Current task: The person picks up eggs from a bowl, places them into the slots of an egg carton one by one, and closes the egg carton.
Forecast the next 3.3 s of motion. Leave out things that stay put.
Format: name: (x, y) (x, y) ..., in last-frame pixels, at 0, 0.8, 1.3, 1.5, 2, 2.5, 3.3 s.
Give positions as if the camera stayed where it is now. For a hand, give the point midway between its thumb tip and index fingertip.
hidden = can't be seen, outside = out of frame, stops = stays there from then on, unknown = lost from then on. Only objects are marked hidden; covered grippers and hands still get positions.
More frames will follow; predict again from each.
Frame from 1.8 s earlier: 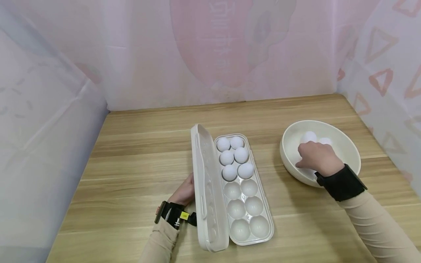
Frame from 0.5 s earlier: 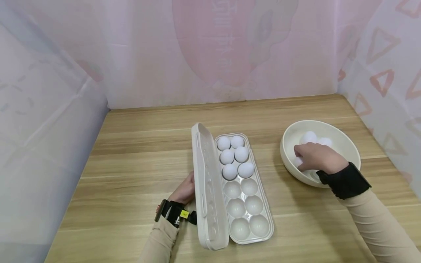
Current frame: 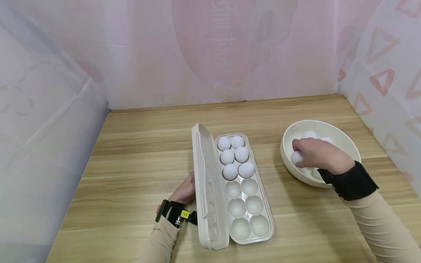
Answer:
white egg: (297, 157) (292, 152) (285, 153) (283, 155) (274, 160) (259, 168) (237, 183)
right hand: (293, 158) (286, 152) (279, 154) (277, 155) (268, 160) (253, 169) (234, 182)

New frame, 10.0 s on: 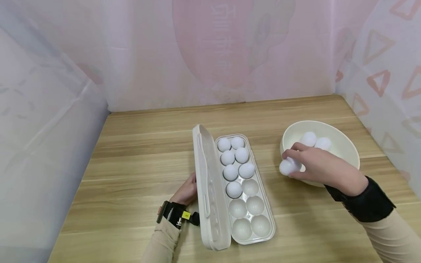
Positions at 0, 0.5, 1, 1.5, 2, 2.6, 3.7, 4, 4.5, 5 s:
white egg: (289, 167) (273, 175) (257, 184) (250, 188) stops
right hand: (280, 169) (265, 176) (250, 185) (245, 188) (244, 188) (250, 185) (273, 163) (279, 159) (287, 157) (300, 158)

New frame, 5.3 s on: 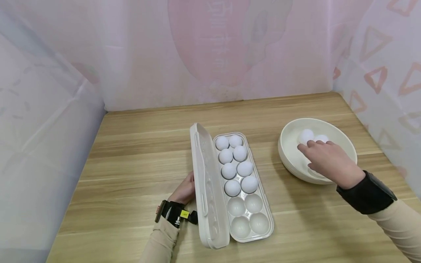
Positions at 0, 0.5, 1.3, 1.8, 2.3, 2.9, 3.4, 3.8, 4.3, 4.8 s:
white egg: hidden hidden hidden (314, 168) (314, 167) (311, 160) (311, 153) (310, 150) (305, 153) (300, 155)
right hand: (302, 158) (304, 162) (310, 165) (311, 167) (311, 165) (309, 160) (307, 154) (304, 153) (300, 155) (297, 157)

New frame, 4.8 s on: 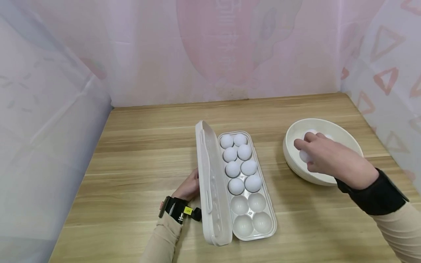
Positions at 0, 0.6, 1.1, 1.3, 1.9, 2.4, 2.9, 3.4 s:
white egg: (305, 155) (299, 157) (293, 158) (288, 159) (281, 161) (276, 166) (268, 170) hidden
right hand: (302, 157) (295, 159) (287, 159) (284, 160) (275, 161) (271, 167) (265, 170) unknown

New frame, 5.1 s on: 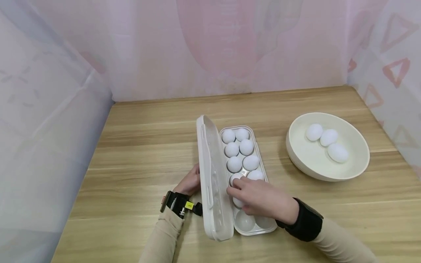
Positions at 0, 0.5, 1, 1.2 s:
right hand: (233, 199) (234, 200) (238, 194) (246, 176)

